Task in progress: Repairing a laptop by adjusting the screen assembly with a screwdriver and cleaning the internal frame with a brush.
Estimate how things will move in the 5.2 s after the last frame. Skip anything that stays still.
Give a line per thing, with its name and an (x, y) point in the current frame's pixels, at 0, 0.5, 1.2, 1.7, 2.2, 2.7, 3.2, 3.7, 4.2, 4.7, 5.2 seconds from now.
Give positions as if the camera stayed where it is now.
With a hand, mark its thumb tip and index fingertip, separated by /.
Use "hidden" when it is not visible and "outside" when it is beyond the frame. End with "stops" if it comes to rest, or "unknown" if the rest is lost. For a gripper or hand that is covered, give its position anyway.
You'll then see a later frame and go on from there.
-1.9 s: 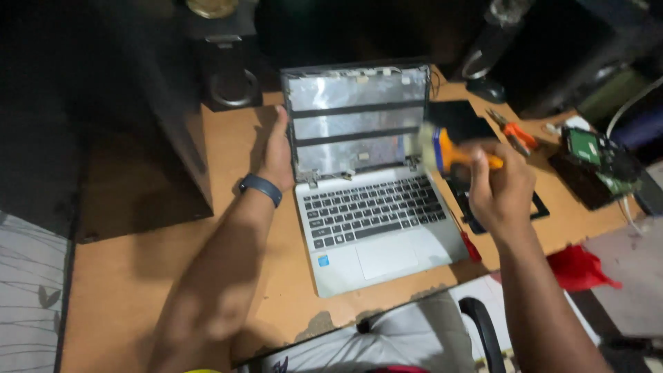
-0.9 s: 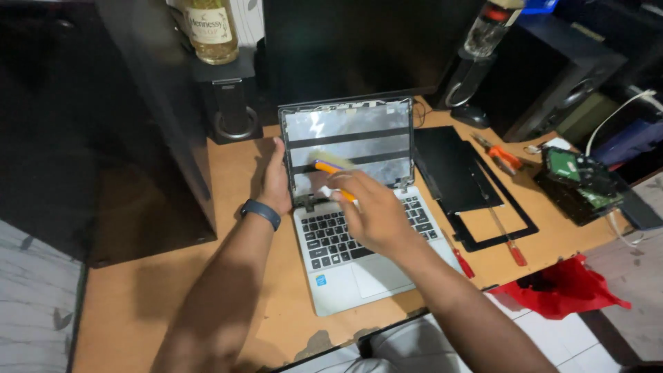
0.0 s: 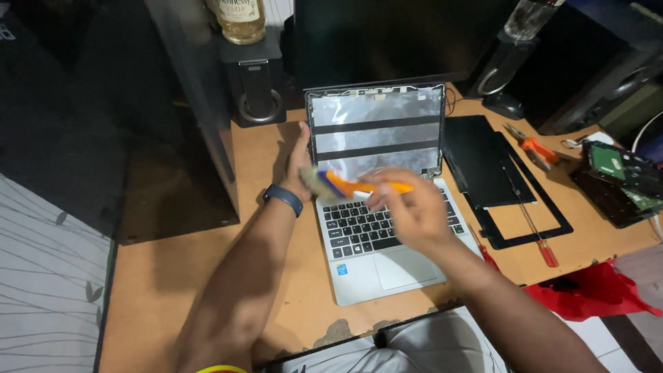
orange-handled paint brush: (350, 186) (393, 168) (361, 179) (377, 159) (371, 153) (487, 148) (448, 133) (456, 147) (445, 157) (333, 177) (368, 165)
silver laptop with screen removed: (381, 197) (379, 191) (379, 179) (381, 191) (375, 191) (386, 192) (385, 191) (387, 188) (384, 187) (380, 187) (375, 191)
left hand: (306, 118)/(340, 124) (307, 119)/(333, 119) (303, 115)/(322, 130) (305, 118)/(337, 124) (317, 110)/(320, 113) (303, 124)/(336, 125) (332, 164)/(328, 165) (332, 161)/(317, 172) (326, 162)/(326, 164) (315, 151)/(309, 151) (309, 134)/(314, 133)
right hand: (384, 186)/(373, 183) (420, 180)/(412, 175) (380, 192)/(368, 187) (396, 160)/(397, 152) (388, 160)/(383, 157) (505, 156)/(502, 151) (467, 144)/(461, 137) (481, 147)/(479, 143) (452, 153)/(468, 156) (329, 187)/(339, 185) (369, 162)/(373, 166)

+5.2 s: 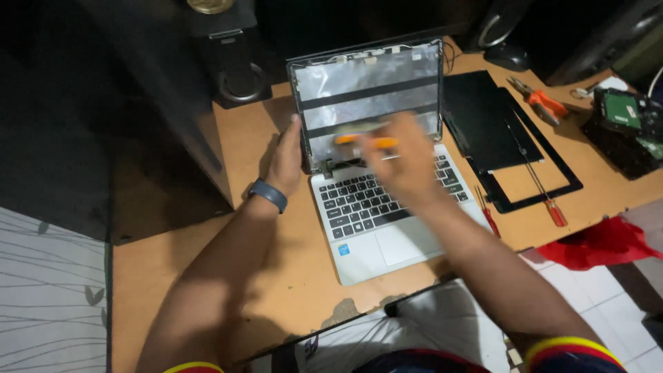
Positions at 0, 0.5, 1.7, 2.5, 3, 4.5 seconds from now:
orange-handled paint brush: (363, 139) (425, 121) (409, 131) (451, 142) (443, 111) (334, 107)
left hand: (295, 110)/(302, 107) (297, 115)/(310, 109) (299, 113)/(314, 114) (294, 119)/(307, 123) (301, 113)/(307, 113) (298, 117)/(299, 112)
right hand: (364, 135)/(368, 139) (433, 111)/(444, 117) (431, 134)/(436, 132) (471, 125)/(459, 140) (462, 107)/(454, 114) (346, 96)/(344, 113)

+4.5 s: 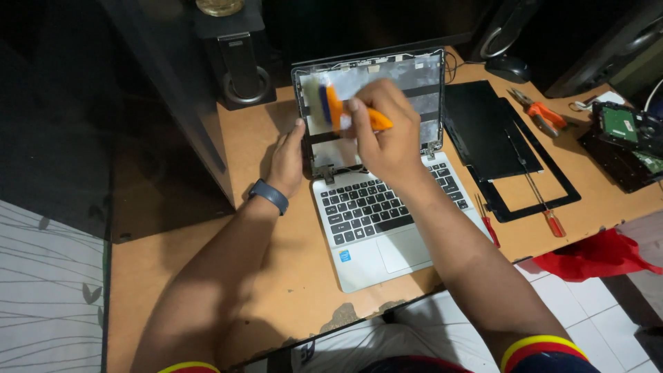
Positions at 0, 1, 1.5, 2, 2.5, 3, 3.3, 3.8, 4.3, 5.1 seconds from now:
orange-handled paint brush: (342, 109) (416, 99) (451, 97) (464, 99) (460, 111) (443, 127) (405, 140) (358, 158) (354, 162) (346, 180)
left hand: (304, 118)/(304, 114) (299, 118)/(321, 120) (306, 115)/(317, 113) (306, 112)/(318, 114) (309, 112)/(315, 109) (306, 115)/(315, 109) (304, 117)/(314, 113) stops
right hand: (355, 99)/(351, 115) (431, 87)/(427, 110) (465, 90)/(464, 99) (480, 93)/(474, 101) (475, 106)/(471, 113) (458, 135)/(450, 150) (407, 152)/(404, 158) (368, 171)/(366, 183) (360, 186)/(358, 185) (358, 204)/(353, 204)

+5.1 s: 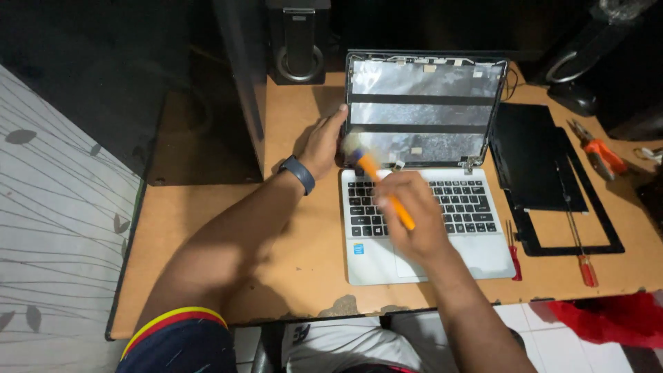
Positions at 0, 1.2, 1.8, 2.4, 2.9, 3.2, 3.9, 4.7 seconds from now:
orange-handled paint brush: (373, 173) (423, 159) (445, 154) (427, 94) (416, 122) (451, 143) (461, 191) (465, 192)
left hand: (357, 99)/(355, 107) (349, 109)/(361, 117) (351, 128)/(355, 137) (354, 138)/(357, 138) (351, 139)/(355, 138) (355, 138)/(366, 129) (355, 140)/(362, 137) (351, 139)/(349, 141)
right hand: (380, 199)/(375, 198) (431, 179)/(419, 176) (456, 170)/(442, 165) (434, 119)/(427, 115) (441, 159)/(431, 152) (469, 174)/(459, 166) (480, 216)/(470, 203) (485, 220)/(473, 211)

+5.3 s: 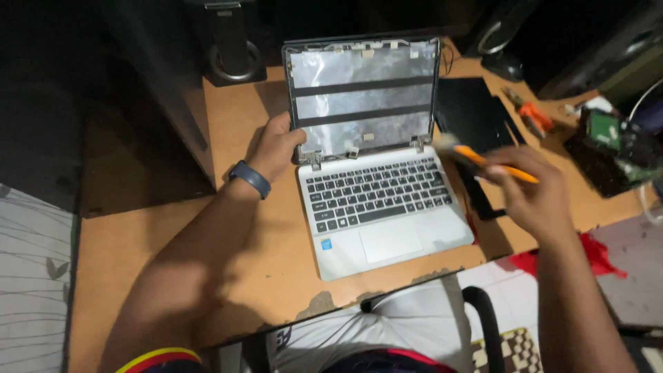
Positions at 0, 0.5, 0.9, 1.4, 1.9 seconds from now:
orange-handled paint brush: (479, 160) (472, 158) (596, 195) (574, 186) (580, 187)
left hand: (303, 135)/(305, 134) (306, 134)/(311, 131) (304, 135)/(311, 130) (299, 129)/(308, 119) (293, 159)/(295, 158)
right hand: (492, 166)/(486, 168) (486, 174)/(481, 170) (604, 222)/(598, 210) (564, 214)/(567, 197) (455, 236)/(466, 210)

